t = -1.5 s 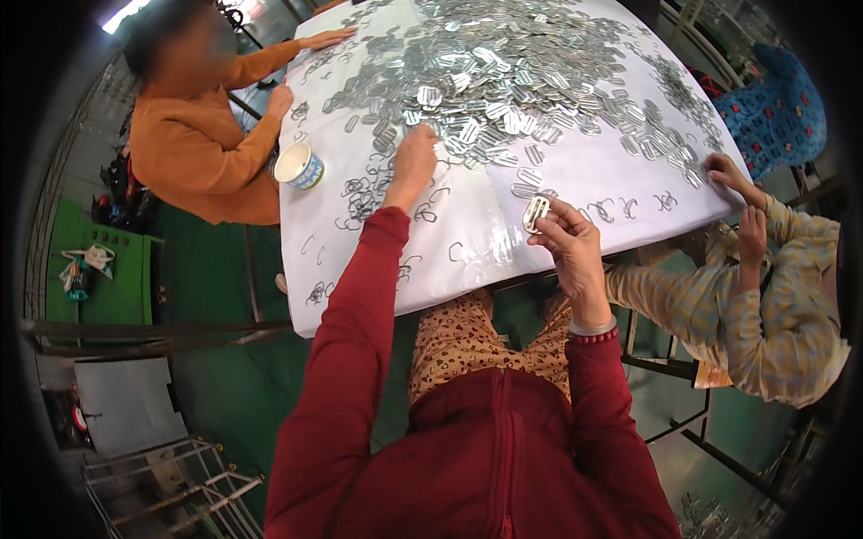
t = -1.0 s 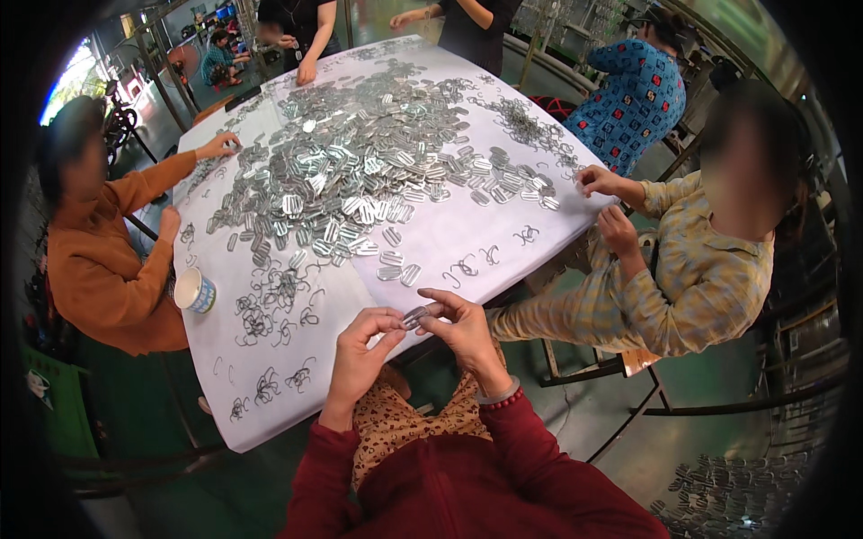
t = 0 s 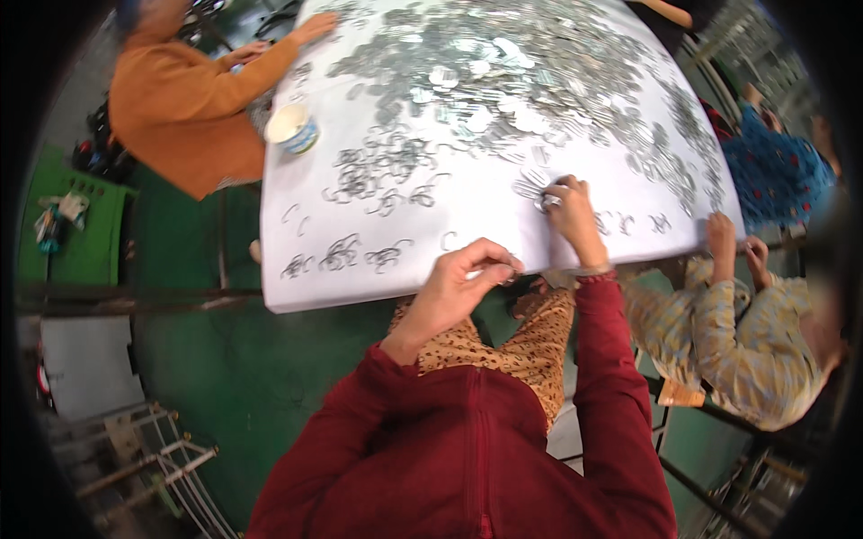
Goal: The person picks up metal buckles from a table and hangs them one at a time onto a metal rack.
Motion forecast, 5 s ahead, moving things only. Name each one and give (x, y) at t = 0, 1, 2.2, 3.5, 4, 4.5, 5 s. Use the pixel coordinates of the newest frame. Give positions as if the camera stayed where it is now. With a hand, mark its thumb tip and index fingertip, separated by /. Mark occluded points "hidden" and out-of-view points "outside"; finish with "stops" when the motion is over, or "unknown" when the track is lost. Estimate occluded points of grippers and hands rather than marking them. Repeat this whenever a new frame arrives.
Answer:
chain of metal buckles and wire hooks: (512, 278) (537, 253) (550, 275) (551, 271) (546, 281) (545, 291) (572, 305)
left hand: (506, 268)/(514, 265) (443, 175)/(449, 163) (554, 284)/(554, 275) (550, 277)/(547, 275) (459, 212)/(451, 194) (407, 169)/(407, 166) (564, 296)/(565, 285)
right hand: (551, 198)/(551, 186) (550, 257)/(552, 242) (550, 293)/(556, 273) (567, 267)/(570, 248) (566, 284)/(575, 269) (569, 294)/(574, 281) (568, 299)/(571, 286)

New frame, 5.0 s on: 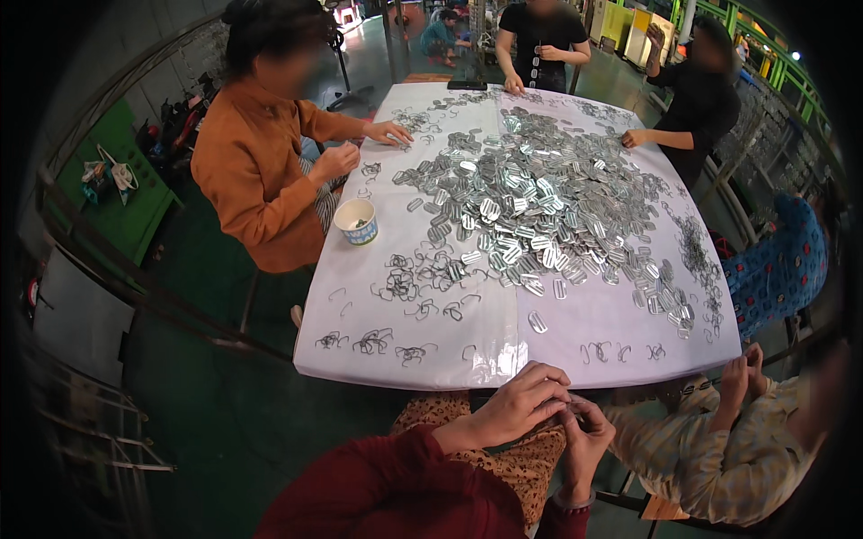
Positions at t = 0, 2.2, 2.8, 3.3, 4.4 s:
chain of metal buckles and wire hooks: (566, 412) (550, 385) (558, 391) (549, 403) (534, 407)
slotted silver buckle: (537, 322) (553, 378) (566, 384) (564, 395) (548, 397)
left hand: (560, 404)/(562, 395) (540, 403)/(536, 396) (538, 412)/(537, 402) (442, 320)/(443, 315) (546, 391)/(550, 388)
right hand: (564, 408)/(567, 398) (563, 384)/(572, 370) (573, 392)/(586, 377) (570, 402)/(583, 389) (549, 407)/(556, 393)

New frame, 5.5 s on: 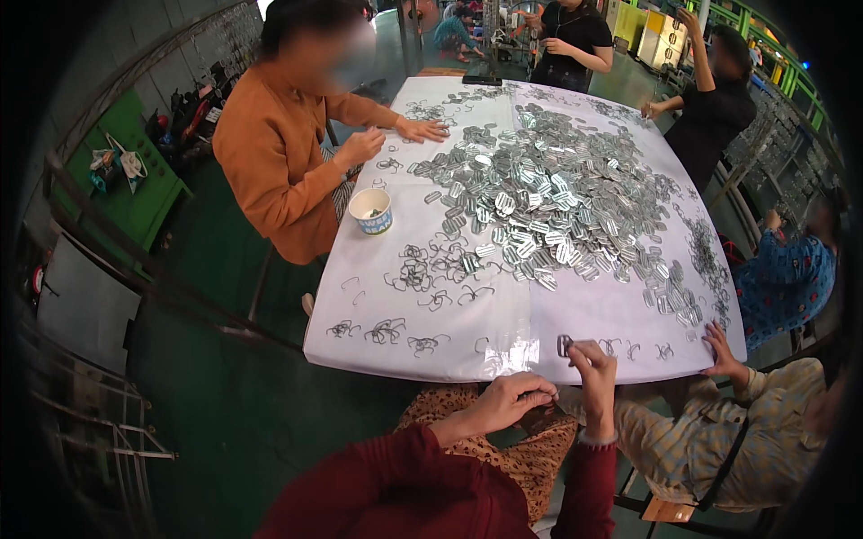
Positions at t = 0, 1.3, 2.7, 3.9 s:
chain of metal buckles and wire hooks: (550, 402) (556, 402) (578, 397) (555, 402)
slotted silver buckle: (565, 346) (569, 396) (578, 396) hidden
left hand: (547, 398)/(551, 392) (425, 271)/(425, 271) (565, 397)/(570, 386) (561, 409)/(565, 401)
right hand: (572, 352)/(570, 350) (577, 405)/(586, 393) (576, 408)/(582, 398) (590, 346)/(591, 337)

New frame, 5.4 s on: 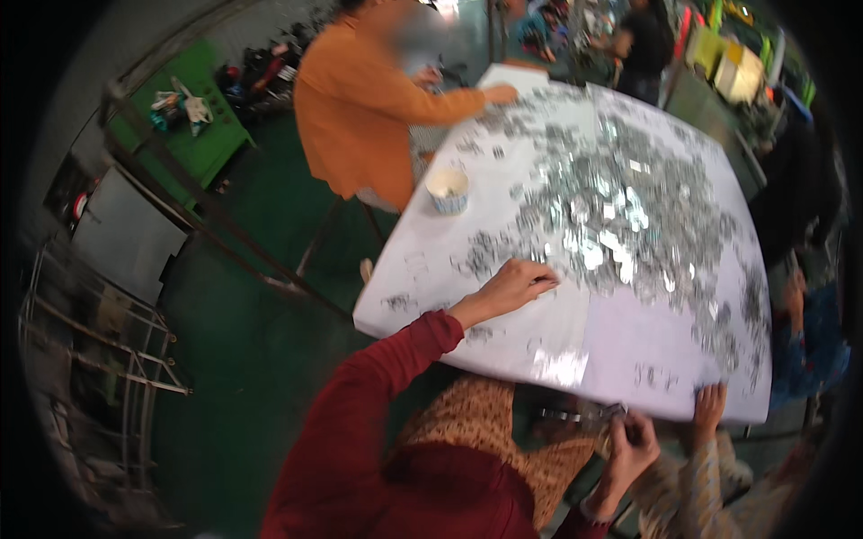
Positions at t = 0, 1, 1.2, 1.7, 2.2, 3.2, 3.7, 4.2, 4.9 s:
chain of metal buckles and wire hooks: (583, 416) (602, 410) (609, 404) (590, 404) (615, 388) (597, 406) (596, 404) (612, 395) hidden
slotted silver buckle: hidden hidden hidden (597, 277) (623, 382) (626, 396) (618, 391) (614, 392) hidden
left hand: (550, 284)/(550, 279) (603, 405)/(607, 397) (600, 405)/(602, 396) (582, 406)/(586, 399) (600, 397)/(603, 388) (503, 251)/(498, 252) (610, 395)/(613, 388) (604, 394)/(609, 386) (593, 413)/(594, 403)
right hand: (615, 420)/(626, 412) (596, 419)/(617, 397) (620, 404)/(641, 377) (597, 290)/(595, 273) (625, 390)/(635, 374) (629, 406)/(641, 392) (614, 401)/(623, 390) (604, 406)/(617, 392) (617, 268)/(625, 263)

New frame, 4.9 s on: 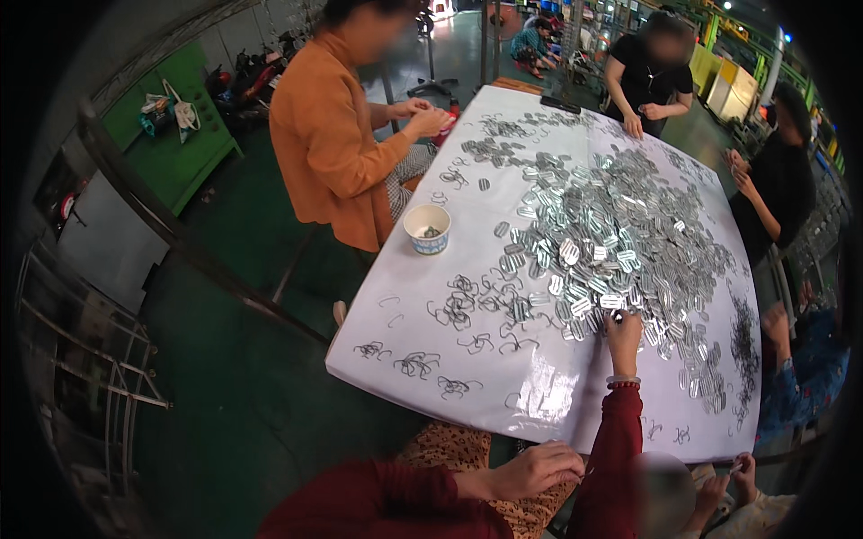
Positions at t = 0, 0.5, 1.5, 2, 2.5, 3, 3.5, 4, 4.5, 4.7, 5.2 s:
chain of metal buckles and wire hooks: hidden hidden (601, 474) (572, 480) (565, 478) (585, 476) (579, 483) hidden hidden hidden (589, 484)
slotted silver buckle: (618, 315) (619, 331) (611, 468) (599, 477) (586, 473) (596, 467) hidden hidden hidden hidden hidden
left hand: (574, 478)/(577, 469) (577, 483)/(579, 477) (581, 482)/(587, 471) (501, 318)/(495, 318) (571, 399)/(575, 395) (594, 473)/(597, 465) (582, 490)/(588, 484) (572, 489)/(582, 483) (577, 495)/(585, 487) (575, 494)/(582, 485) (578, 486)/(583, 482)
right hand: (612, 318)/(621, 313) (613, 342)/(622, 335) (616, 477)/(630, 464) (605, 485)/(616, 475) (595, 479)/(599, 472) (591, 481)/(600, 470) (640, 368)/(646, 360) (628, 343)/(630, 338) (639, 352)/(645, 347) (643, 351)/(644, 348) (655, 360)/(658, 348)

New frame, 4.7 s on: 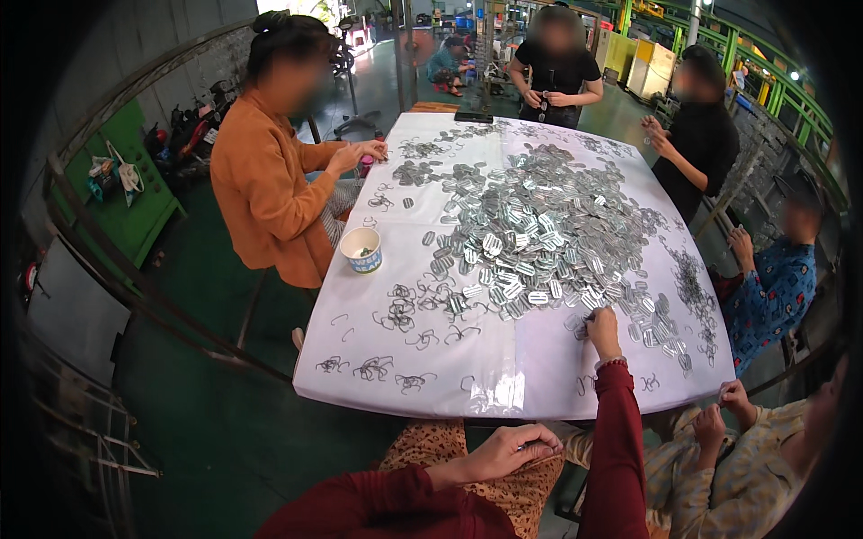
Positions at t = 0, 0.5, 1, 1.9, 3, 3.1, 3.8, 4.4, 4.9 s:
chain of metal buckles and wire hooks: hidden (561, 440) (571, 415) (545, 425) (567, 421) (568, 421) (697, 468) hidden hidden
slotted silver buckle: (591, 317) (595, 324) (577, 410) (577, 418) (579, 400) (581, 399) (696, 468) hidden hidden
left hand: (550, 451)/(555, 443) (551, 445)/(555, 439) (560, 427)/(559, 420) (432, 303)/(434, 301) (578, 396)/(580, 388) (579, 395)/(581, 387) (706, 430)/(713, 427) (587, 452)/(588, 453) (562, 432)/(569, 431)
right hand: (591, 320)/(592, 317) (602, 323)/(604, 312) (578, 416)/(583, 403) (583, 424)/(592, 417) (586, 408)/(588, 392) (587, 408)/(589, 392) (688, 486)/(704, 483) unknown

